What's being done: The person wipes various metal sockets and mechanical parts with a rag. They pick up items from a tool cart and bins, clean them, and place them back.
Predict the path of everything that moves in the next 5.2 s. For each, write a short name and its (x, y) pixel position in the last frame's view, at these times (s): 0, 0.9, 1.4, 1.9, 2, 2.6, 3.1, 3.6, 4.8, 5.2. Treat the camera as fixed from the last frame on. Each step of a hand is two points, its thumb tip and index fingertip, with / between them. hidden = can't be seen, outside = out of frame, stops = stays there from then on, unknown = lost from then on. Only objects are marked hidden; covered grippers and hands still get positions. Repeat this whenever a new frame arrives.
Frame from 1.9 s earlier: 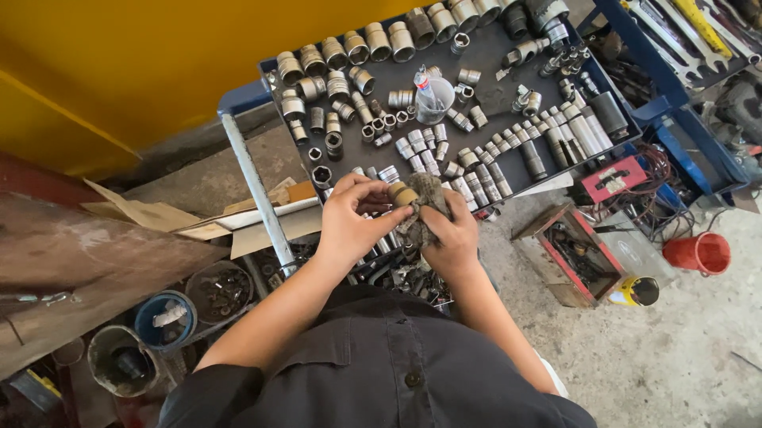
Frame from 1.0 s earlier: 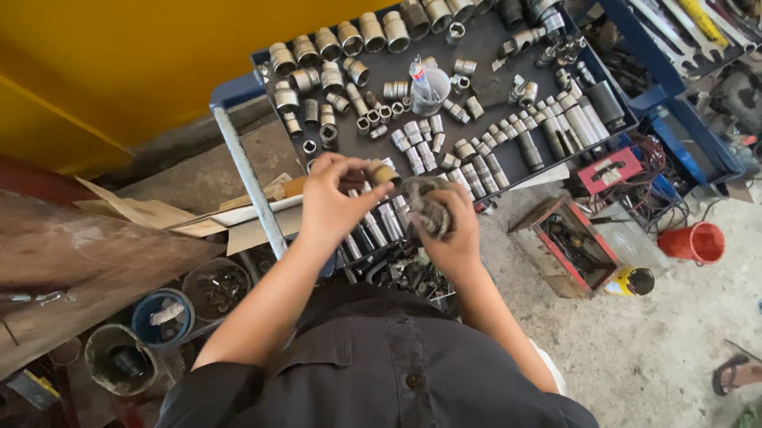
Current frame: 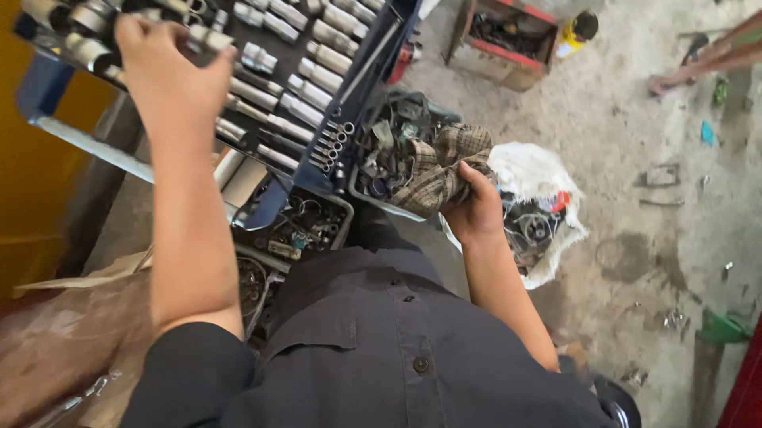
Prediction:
dirty checked rag: (441, 169) (454, 176) (487, 139) (434, 106) (422, 110) (424, 116) (409, 135) (410, 134) (320, 131) (294, 114)
left hand: (222, 63)/(187, 45) (233, 69)/(201, 45) (417, 141)/(417, 112) (402, 119)/(386, 96) (398, 127)/(376, 104) (381, 120)/(366, 107) (372, 99)/(354, 82) (375, 92)/(358, 82) (393, 84)/(375, 87) (400, 77)/(384, 80)
right hand: (466, 166)/(449, 154) (471, 170)/(457, 158) (503, 135)/(493, 128) (444, 99)/(436, 96) (431, 102)/(425, 101) (419, 117)/(422, 116) (404, 144)/(404, 134) (406, 140)/(412, 131) (325, 133)/(320, 128) (298, 116)/(294, 104)

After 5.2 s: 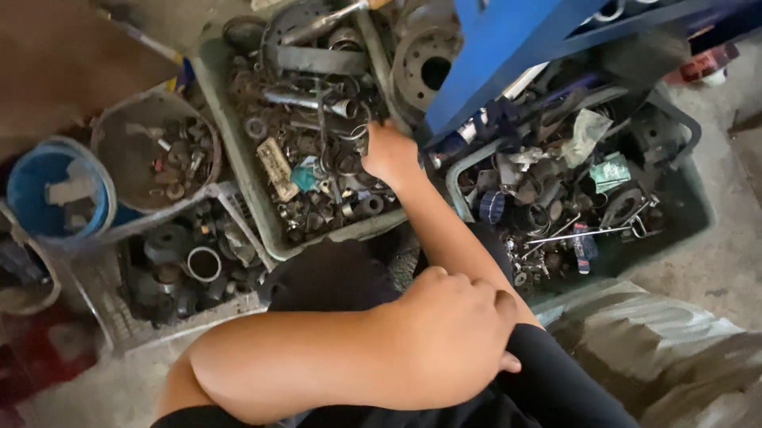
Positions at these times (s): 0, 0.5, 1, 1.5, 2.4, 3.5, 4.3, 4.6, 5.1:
dirty checked rag: (363, 145) (364, 147) (390, 155) (452, 110) (460, 124) (408, 151) (412, 132) (415, 127) (442, 112)
rusty metal ring: hidden hidden (360, 117) (384, 118) (404, 126) hidden hidden hidden hidden
left hand: (512, 366)/(487, 315) (510, 358)/(481, 310) (335, 112)/(332, 65) (351, 111)/(351, 95) (367, 118)/(367, 104) (390, 114)/(367, 51) (421, 135)/(420, 90) (426, 140)/(425, 99) (454, 126)/(447, 92)
right hand: (365, 152)/(373, 131) (369, 153)/(371, 151) (390, 142)/(393, 118) (484, 106)/(465, 79) (448, 139)/(454, 109) (408, 163)/(418, 144) (393, 156)/(410, 136) (392, 156)/(401, 134) (394, 157)/(408, 129)

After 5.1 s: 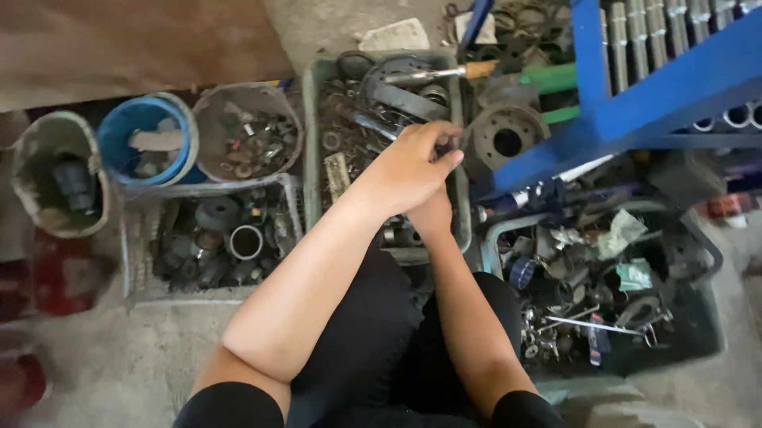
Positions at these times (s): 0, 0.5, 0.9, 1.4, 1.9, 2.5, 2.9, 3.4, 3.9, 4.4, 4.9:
dirty checked rag: (445, 147) hidden hidden hidden hidden hidden (382, 135) (328, 163) (323, 171) (344, 161) (332, 172)
flat gray and white metal plate: (156, 140) (156, 140) (156, 140) (156, 140) (156, 140) outside (211, 90) (312, 161) (310, 166) (299, 158) (318, 177)
left hand: (457, 157)/(454, 130) (408, 117)/(404, 97) (215, 143)/(213, 141) (205, 131)/(204, 127) (184, 102)/(171, 90) (166, 80)/(166, 78) (225, 134)/(226, 121) (306, 162)/(310, 151) (302, 162)/(306, 151) (279, 150)/(280, 137) (305, 168)/(308, 158)
right hand: (400, 180)/(414, 158) (406, 187)/(408, 176) (403, 186)/(407, 179) (387, 190)/(396, 179) (407, 196)/(414, 191) (409, 200)/(414, 196) (373, 148)/(389, 133) (326, 175)/(331, 151) (322, 164)/(331, 159) (342, 158)/(348, 144) (322, 171)/(330, 163)

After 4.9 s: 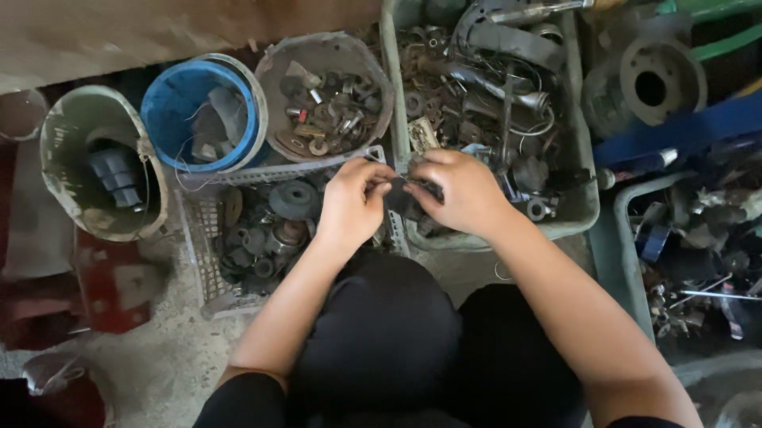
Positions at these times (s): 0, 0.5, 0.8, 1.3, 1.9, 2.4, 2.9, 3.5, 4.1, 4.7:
dirty checked rag: (421, 190) (421, 160) (424, 161) (401, 145) (389, 155) (406, 161) (407, 159) (391, 152) (388, 157) (384, 160)
flat gray and white metal plate: (399, 194) (406, 194) (403, 191) (393, 185) (390, 191) (390, 184) (388, 179) (386, 188) (387, 194) (384, 197)
left hand: (385, 187)/(389, 177) (388, 185)/(393, 173) (381, 182)/(384, 170) (379, 180)/(380, 169) (372, 183)/(374, 169) (365, 177)/(365, 165) (361, 176)/(358, 163) (366, 182)/(367, 170) (366, 187)/(368, 174) (365, 191)/(366, 178)
right hand: (410, 191)/(416, 179) (418, 190)/(420, 170) (421, 194)/(425, 178) (415, 194)/(405, 174) (406, 196)/(394, 179) (420, 191)/(410, 177) (419, 192)/(410, 176) (407, 197)/(394, 177) (402, 203)/(390, 181) (403, 208)/(388, 186)

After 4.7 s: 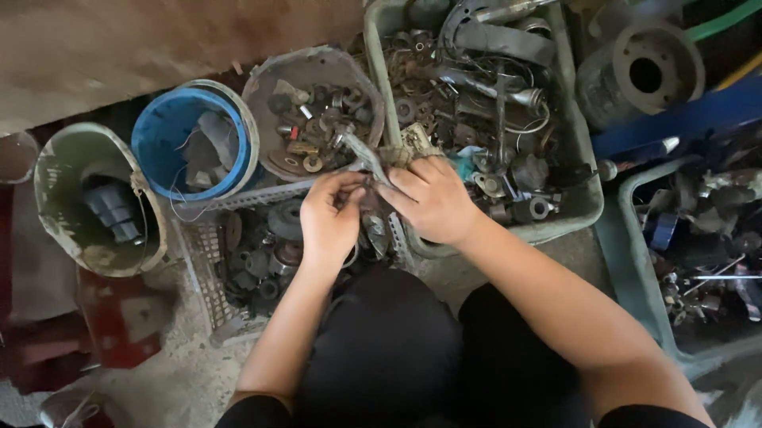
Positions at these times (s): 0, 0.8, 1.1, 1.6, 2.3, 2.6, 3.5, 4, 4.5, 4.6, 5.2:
dirty checked rag: (374, 159) (369, 155) (385, 156) (423, 172) (422, 156) (442, 119) (434, 7) outside (422, 13) (424, 11) (426, 7)
flat gray and white metal plate: (371, 195) (370, 189) (363, 180) (377, 185) (373, 87) (374, 94) (407, 80) (388, 69) (390, 74) (392, 74) (397, 69)
left hand: (359, 192)/(359, 178) (355, 186)/(353, 173) (339, 181)/(335, 170) (350, 177)/(349, 161) (378, 101)/(393, 68) (355, 79)/(388, 50) (377, 52)/(428, 88) (347, 45)/(411, 74) (356, 45)/(415, 83) (356, 46)/(416, 81) (363, 43)/(419, 82)
right hand: (397, 206)/(379, 185) (394, 200)/(376, 182) (404, 190)/(391, 177) (413, 179)/(414, 154) (410, 115)/(417, 102) (437, 75)/(443, 66) (428, 12)/outside outside (407, 6)/outside (407, 8)/outside (408, 1)/outside

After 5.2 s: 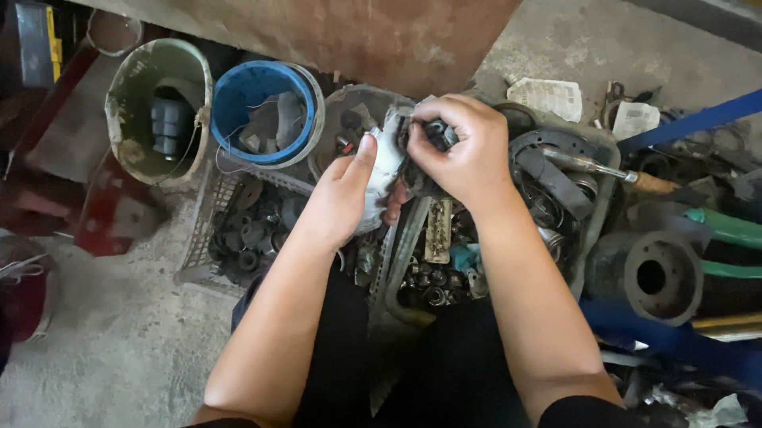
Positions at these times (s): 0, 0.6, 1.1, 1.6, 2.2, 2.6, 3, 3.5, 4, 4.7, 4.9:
dirty checked rag: (424, 140) (424, 143) (430, 146) (465, 134) (426, 141) (432, 140) (452, 145) (452, 159) (450, 168) (452, 161) (447, 156)
flat gray and white metal plate: (383, 169) (380, 177) (382, 182) (389, 179) (402, 190) (412, 190) (387, 178) (407, 185) (404, 189) stops
left hand: (366, 137)/(396, 187) (362, 141)/(398, 187) (370, 140)/(403, 182) (363, 140)/(423, 163) (393, 157)/(422, 198) (403, 157)/(428, 201) (362, 142)/(420, 163) (390, 146)/(430, 180) (388, 148)/(427, 188) stops
right hand: (413, 129)/(418, 119) (412, 129)/(417, 120) (416, 135)/(420, 125) (485, 102)/(480, 93) (428, 141)/(432, 135) (435, 142)/(439, 135) (457, 114)/(459, 110) (441, 139)/(445, 136) (432, 147)/(439, 142) (427, 144)/(442, 136) (425, 147)/(436, 143)

